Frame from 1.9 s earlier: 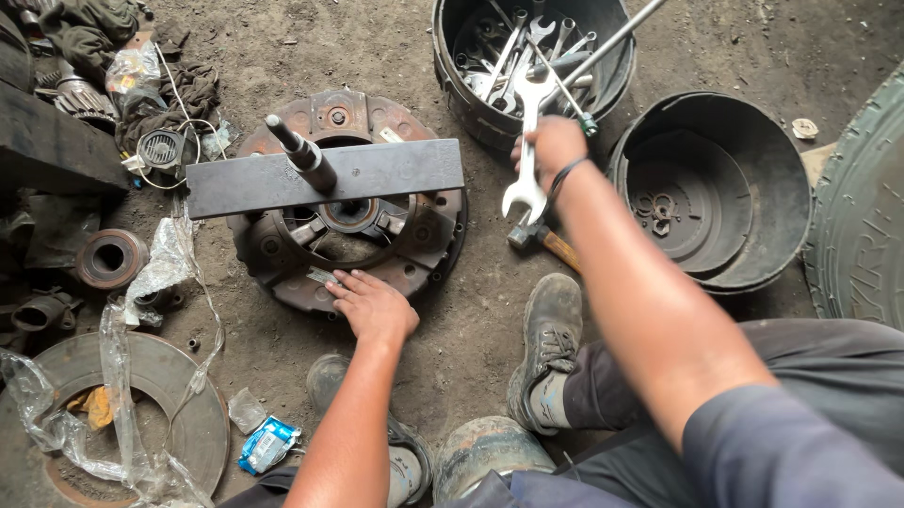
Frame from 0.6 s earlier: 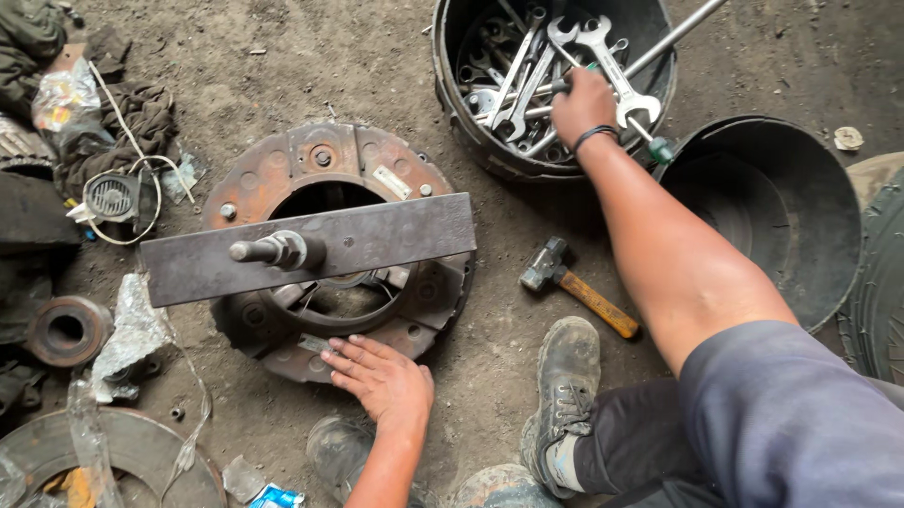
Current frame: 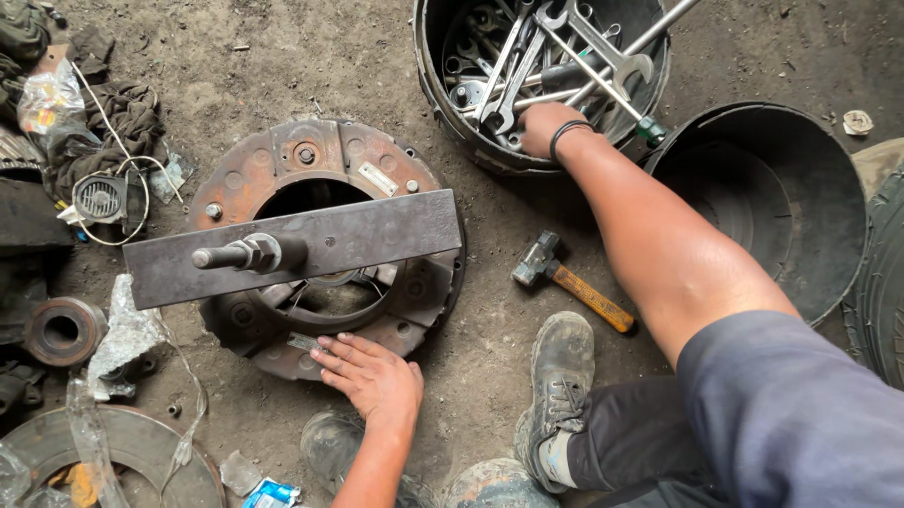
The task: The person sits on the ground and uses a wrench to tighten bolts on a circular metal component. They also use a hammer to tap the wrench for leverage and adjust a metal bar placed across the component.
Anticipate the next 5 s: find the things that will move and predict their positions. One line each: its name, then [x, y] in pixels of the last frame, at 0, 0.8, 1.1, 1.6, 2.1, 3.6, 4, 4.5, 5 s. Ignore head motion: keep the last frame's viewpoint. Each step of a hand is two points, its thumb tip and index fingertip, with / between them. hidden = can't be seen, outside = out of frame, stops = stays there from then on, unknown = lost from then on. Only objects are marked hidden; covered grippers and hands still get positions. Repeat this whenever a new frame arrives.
long L-shaped socket wrench: [647, 38] [647, 38] [647, 38] [638, 43] [649, 27] [825, 47] [833, 37] [669, 73] [663, 65]
thin T-handle wrench with green socket: [599, 80] [599, 80] [599, 80] [543, 52] [546, 48] [604, 38] [565, 97] stops
left hand: [409, 360]/[339, 332] [409, 362]/[342, 332] [411, 363]/[342, 333] [409, 362]/[342, 332] [395, 355]/[344, 329] [407, 346]/[349, 318] [390, 343]/[348, 315] [399, 344]/[351, 316] [407, 344]/[348, 314]
right hand: [531, 133]/[524, 121] [537, 131]/[538, 133] [531, 125]/[537, 126] [549, 135]/[549, 133] [559, 124]/[569, 114] outside outside [752, 15]/[771, 15] [507, 127]/[499, 106]

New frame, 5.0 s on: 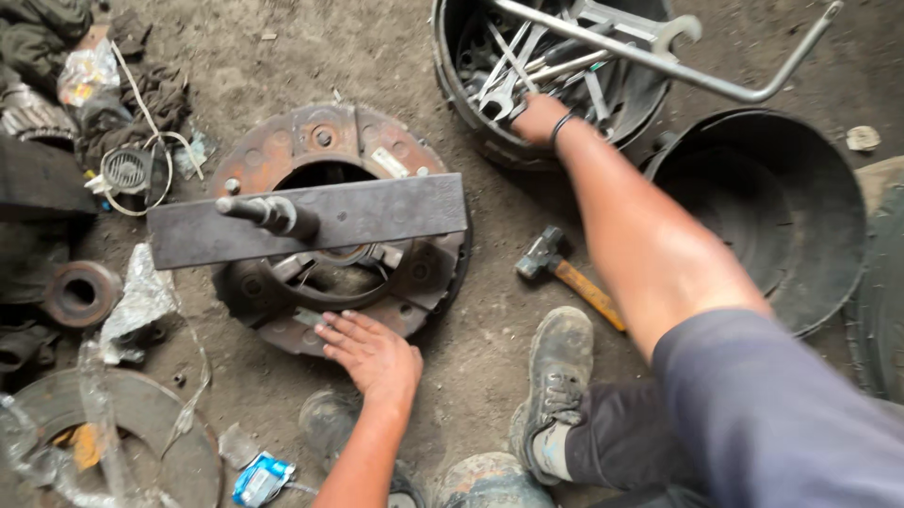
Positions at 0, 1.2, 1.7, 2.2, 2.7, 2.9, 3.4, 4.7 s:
double-ended ring spanner: hidden [465, 359] [445, 368] [400, 377] [409, 376] [406, 374] [428, 316] [427, 330]
left hand: [400, 342]/[343, 309] [346, 329]/[342, 316] [347, 316]/[321, 301] [353, 322]/[331, 304] [357, 316]/[328, 314] [357, 314]/[327, 310] [354, 316]/[323, 305] [360, 312]/[327, 304]
right hand: [515, 132]/[508, 110] [417, 330]/[423, 325] [407, 348]/[411, 352] [382, 343]/[377, 352] [387, 348]/[387, 366] [392, 359]/[399, 383] [414, 329]/[439, 323] [414, 331]/[435, 341]

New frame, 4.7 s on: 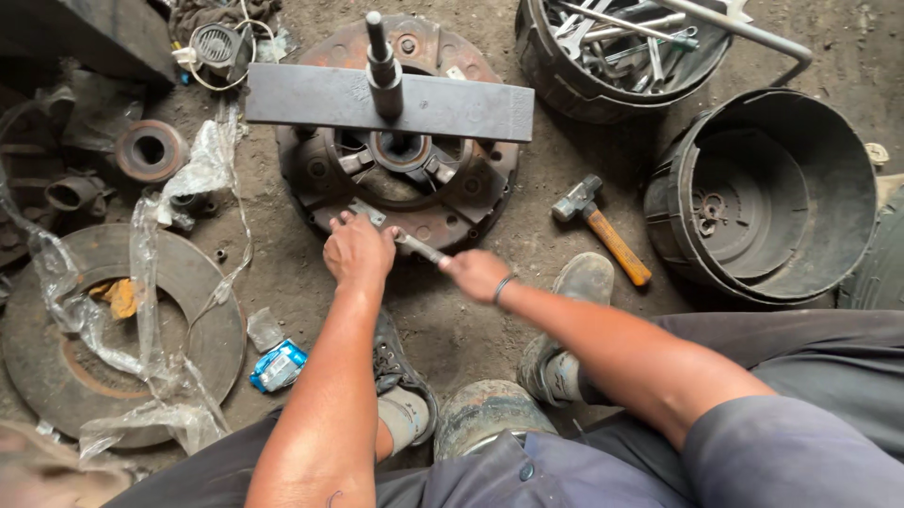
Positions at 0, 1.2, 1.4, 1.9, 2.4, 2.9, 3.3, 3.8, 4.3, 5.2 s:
double-ended ring spanner: [451, 265] [405, 306] [429, 291] [439, 283] [462, 234] [413, 298] [467, 225] [416, 297] [467, 261] [425, 294]
right hand: [440, 262]/[455, 280] [404, 292]/[403, 314] [412, 285]/[424, 304] [437, 274]/[447, 290] [448, 243]/[471, 251] [406, 295]/[408, 312] [455, 240]/[473, 233] [409, 295]/[413, 313] [449, 263]/[467, 271] [420, 290]/[426, 308]

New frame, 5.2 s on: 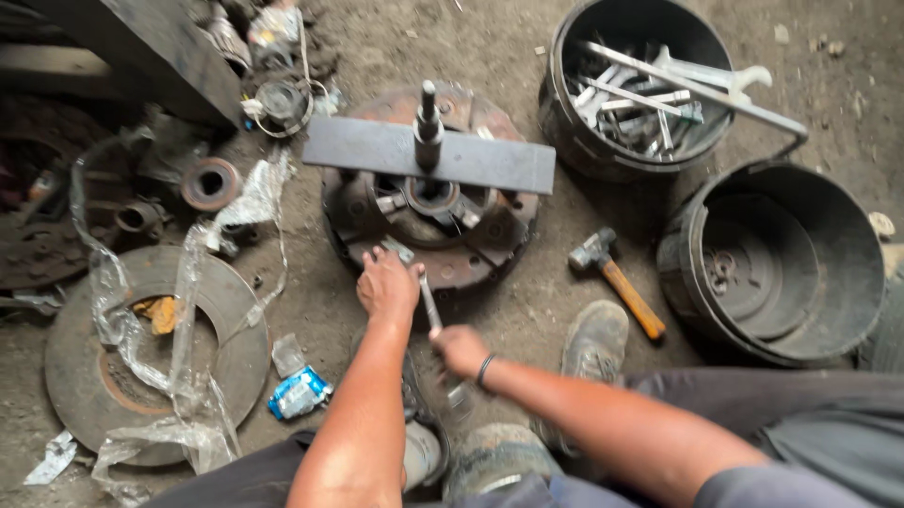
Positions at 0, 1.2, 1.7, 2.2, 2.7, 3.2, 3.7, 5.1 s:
double-ended ring spanner: [438, 333] [488, 268] [455, 313] [483, 279] [448, 329] [475, 291] [448, 324] [447, 330]
right hand: [434, 328]/[438, 347] [472, 277]/[488, 278] [450, 307]/[456, 325] [467, 278]/[489, 289] [432, 326]/[444, 338] [462, 292]/[477, 302] [433, 325]/[446, 331] [436, 327]/[442, 340]

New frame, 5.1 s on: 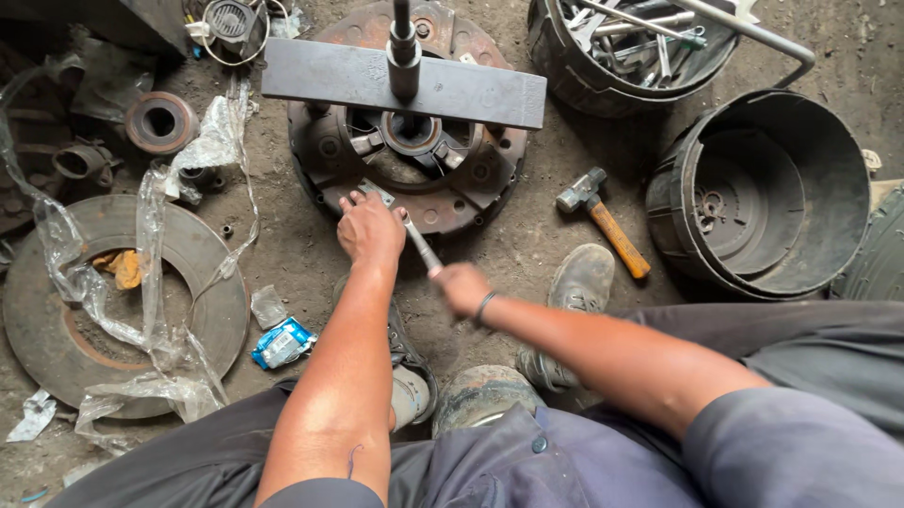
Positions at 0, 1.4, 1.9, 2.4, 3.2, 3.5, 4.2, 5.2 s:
double-ended ring spanner: [442, 275] [481, 223] [439, 278] [471, 258] [451, 277] [424, 278] [413, 286] [482, 213]
right hand: [431, 272]/[437, 286] [475, 233]/[491, 230] [421, 284]/[432, 292] [454, 265]/[468, 266] [440, 284]/[451, 284] [412, 289]/[421, 291] [401, 296]/[411, 299] [489, 223]/[494, 221]

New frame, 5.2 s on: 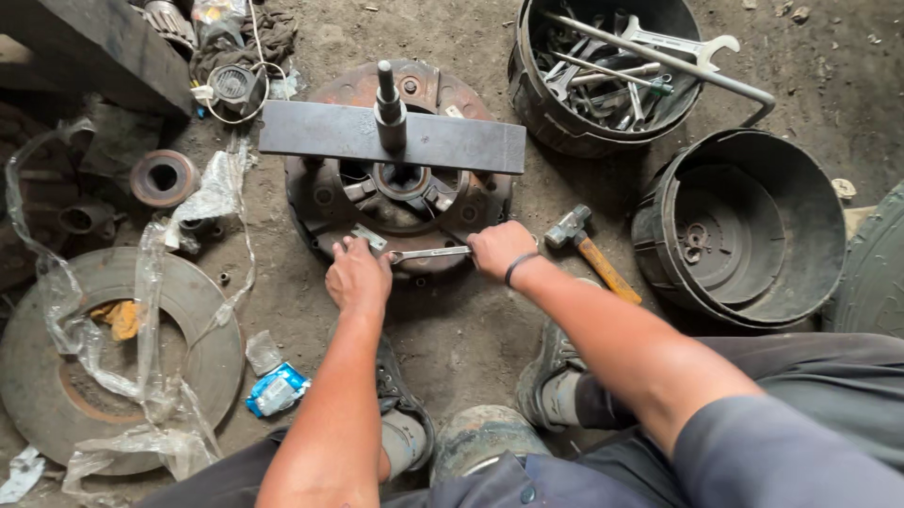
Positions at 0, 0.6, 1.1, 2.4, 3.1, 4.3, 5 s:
double-ended ring spanner: [469, 250] [442, 295] [429, 321] [470, 236] [459, 266] [419, 336] [441, 309]
right hand: [476, 260]/[481, 257] [432, 296]/[446, 299] [419, 325]/[428, 332] [471, 249]/[482, 239] [456, 283]/[465, 277] [401, 344]/[417, 345] [427, 313]/[439, 312]

